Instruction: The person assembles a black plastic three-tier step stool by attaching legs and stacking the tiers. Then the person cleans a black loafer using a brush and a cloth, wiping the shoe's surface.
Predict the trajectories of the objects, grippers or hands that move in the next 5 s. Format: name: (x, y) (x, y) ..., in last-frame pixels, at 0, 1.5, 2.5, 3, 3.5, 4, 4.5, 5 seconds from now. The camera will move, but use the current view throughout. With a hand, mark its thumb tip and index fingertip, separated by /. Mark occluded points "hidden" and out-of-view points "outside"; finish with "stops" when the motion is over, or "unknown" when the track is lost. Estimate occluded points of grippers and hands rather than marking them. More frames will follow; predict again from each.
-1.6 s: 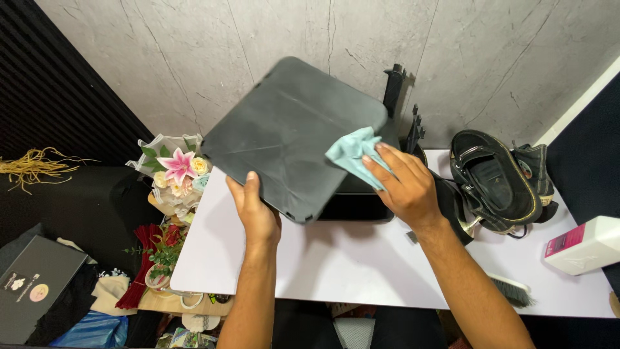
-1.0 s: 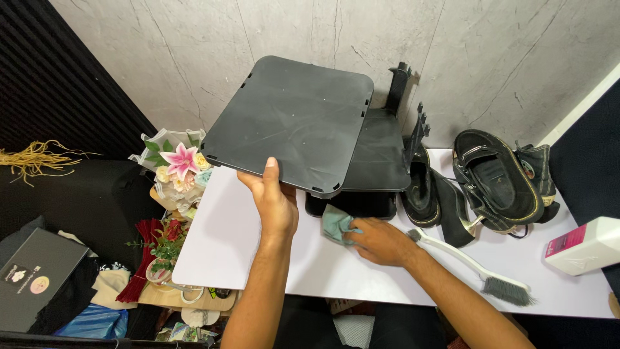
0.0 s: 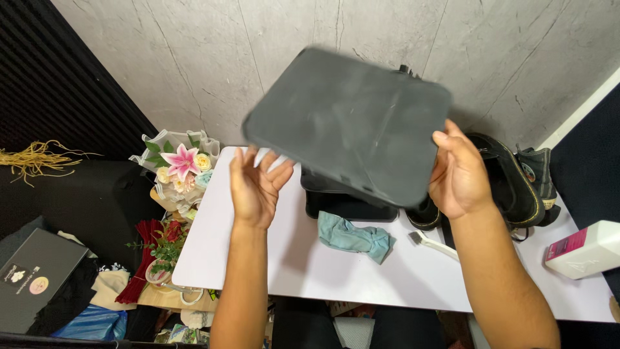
black square plastic top panel: (349, 124) (365, 92) (360, 89) (362, 74) (361, 81) (365, 73) (364, 70) (362, 75)
black plastic tiered stool frame: (339, 194) (339, 194) (356, 175) (356, 169) (355, 167) stops
left hand: (237, 147)/(266, 132) (301, 117)/(294, 100) (288, 102)/(287, 86) (294, 104)/(284, 94) (294, 108)/(289, 107) (294, 110)/(286, 107) (293, 107)/(285, 107) (291, 105)/(285, 105)
right hand: (439, 133)/(424, 112) (420, 118)/(429, 97) (422, 96)/(423, 82) (417, 77)/(422, 70) (425, 74)/(415, 78) (429, 63)/(422, 73) (431, 67)/(425, 75) (427, 72)/(419, 75)

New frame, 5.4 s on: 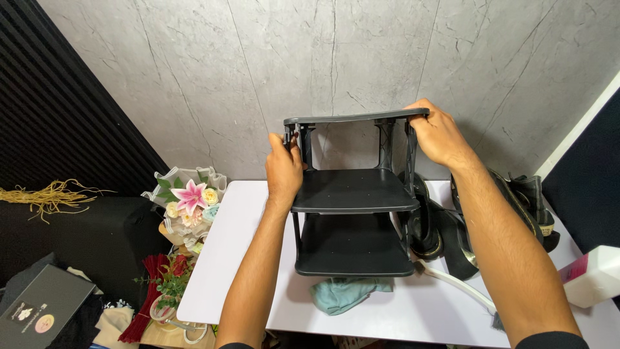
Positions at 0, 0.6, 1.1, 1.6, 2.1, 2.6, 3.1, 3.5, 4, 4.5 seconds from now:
black square plastic top panel: (356, 117) (355, 119) (355, 120) (355, 119) (353, 112) (352, 114) (352, 119) (355, 124) (353, 128) (341, 132)
left hand: (293, 144)/(286, 145) (293, 144)/(287, 143) (295, 142)/(287, 112) (293, 144)/(289, 117) (293, 143)/(281, 111) (292, 142)/(281, 118) (292, 144)/(286, 117) (296, 145)/(285, 122) (282, 148)/(296, 126) (259, 156)/(282, 147)
right hand: (412, 112)/(404, 116) (410, 113)/(405, 121) (410, 116)/(404, 122) (412, 119)/(400, 118) (412, 108)/(406, 110) (404, 129)/(408, 111) (405, 129)/(412, 114) (405, 125)/(412, 119) (406, 139)/(405, 122) (427, 140)/(395, 133)

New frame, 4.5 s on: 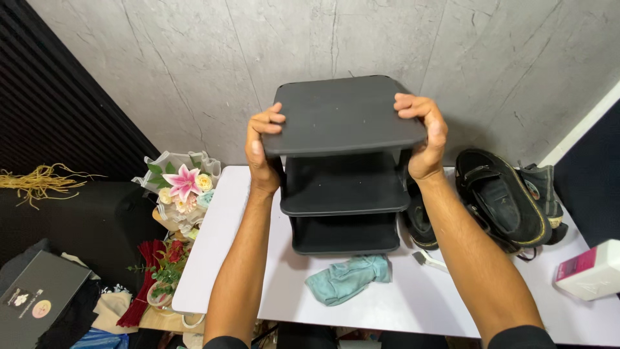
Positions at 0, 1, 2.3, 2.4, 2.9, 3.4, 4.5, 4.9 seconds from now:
black square plastic top panel: (342, 114) (314, 132) (318, 132) (316, 130) (316, 132) (315, 135) (311, 132) (289, 132)
black plastic tiered stool frame: (344, 189) (317, 200) (317, 200) (317, 200) (317, 200) (317, 200) (315, 199) (297, 199)
left hand: (252, 142)/(277, 131) (270, 114)/(268, 93) (292, 133)/(285, 110) (294, 138)/(286, 115) (294, 142)/(287, 122) (257, 129)/(258, 117) (265, 179)/(259, 164) (246, 177)/(243, 166)
right hand: (438, 124)/(401, 116) (341, 105)/(350, 89) (331, 139)/(336, 115) (328, 142)/(334, 119) (330, 148)/(335, 124) (357, 133)/(351, 119) (367, 176)/(367, 161) (346, 178)/(350, 154)

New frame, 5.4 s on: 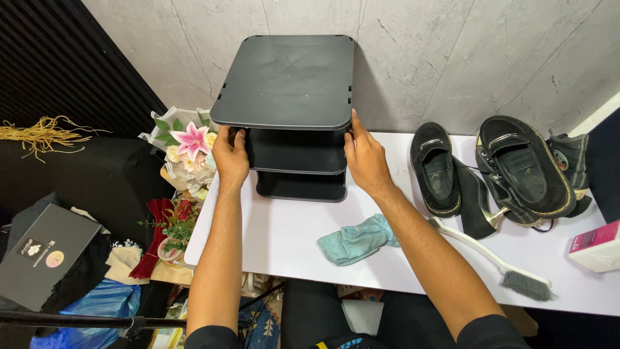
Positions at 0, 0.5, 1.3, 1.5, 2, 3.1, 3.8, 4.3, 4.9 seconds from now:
light blue cloth: (356, 239) (356, 239) (379, 236) (417, 234) (466, 197) (428, 151) (391, 177) (433, 179) (429, 185)
black loafer: (435, 170) (435, 170) (435, 170) (435, 170) (436, 162) (395, 185) (401, 178) (390, 175) (385, 181)
white brush with gray bristles: (490, 257) (490, 257) (490, 257) (490, 257) (490, 257) (490, 257) (490, 257) (490, 257) (471, 255)
left hand: (242, 131)/(240, 118) (262, 152)/(234, 132) (392, 196)/(397, 183) (420, 190)/(427, 179) (436, 188)/(418, 188) (372, 201)/(375, 193) (367, 198)/(367, 190) (363, 196)/(359, 203) (359, 195)/(361, 185)
right hand: (346, 137)/(355, 109) (361, 148)/(370, 124) (403, 232)/(398, 219) (444, 234)/(428, 215) (467, 203)/(475, 197) (428, 172)/(424, 156) (394, 193)/(385, 187) (424, 196)/(430, 185) (444, 248)/(439, 235)

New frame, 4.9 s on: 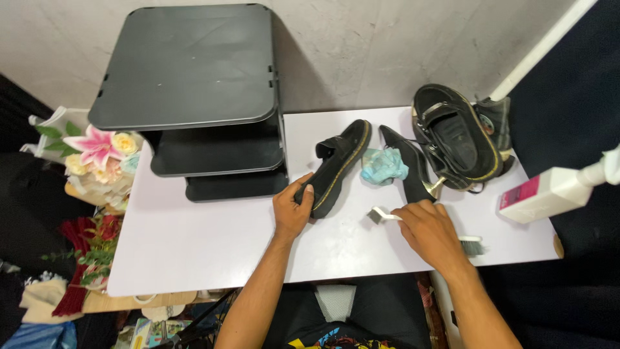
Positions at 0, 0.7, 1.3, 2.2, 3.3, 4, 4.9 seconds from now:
white brush with gray bristles: (426, 226) (389, 181) (354, 182) (386, 159) (393, 149) (354, 182) (355, 195)
left hand: (310, 186)/(311, 175) (310, 187)/(309, 178) (308, 186)/(308, 179) (308, 184)/(311, 174) (309, 186)/(310, 175) (304, 185)/(307, 174) (304, 183)/(303, 196)
right hand: (401, 224)/(395, 212) (393, 209)/(392, 178) (366, 197)/(352, 175) (389, 175)/(380, 153) (395, 168)/(388, 144) (363, 198)/(351, 173) (367, 202)/(346, 187)

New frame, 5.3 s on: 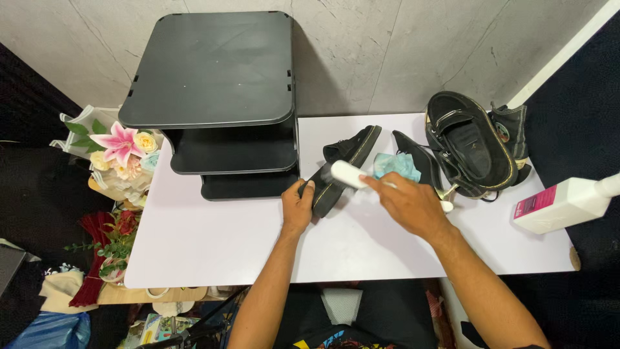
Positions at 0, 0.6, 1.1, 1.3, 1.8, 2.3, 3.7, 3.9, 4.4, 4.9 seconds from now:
black loafer: (343, 169) (343, 171) (344, 175) (345, 175) (350, 176) (361, 153) (349, 172) stops
white brush with gray bristles: (377, 184) (381, 180) (388, 171) (412, 149) (414, 152) (394, 171) (380, 193) (381, 191) (394, 171) (417, 158)
left hand: (313, 183)/(311, 199) (313, 184)/(312, 199) (315, 185)/(313, 201) (316, 186)/(314, 200) (322, 189)/(324, 187) (368, 208)/(353, 210) (344, 211)/(315, 186) (346, 213)/(318, 181) (342, 206)/(318, 186) (343, 206)/(315, 185)
right hand: (384, 195)/(369, 175) (386, 189)/(367, 173) (389, 180)/(372, 164) (408, 162)/(398, 140) (408, 158)/(408, 139) (368, 178)/(379, 172) (368, 198)/(364, 168) (368, 200)/(353, 174) (373, 175)/(363, 150) (386, 156)/(380, 131)

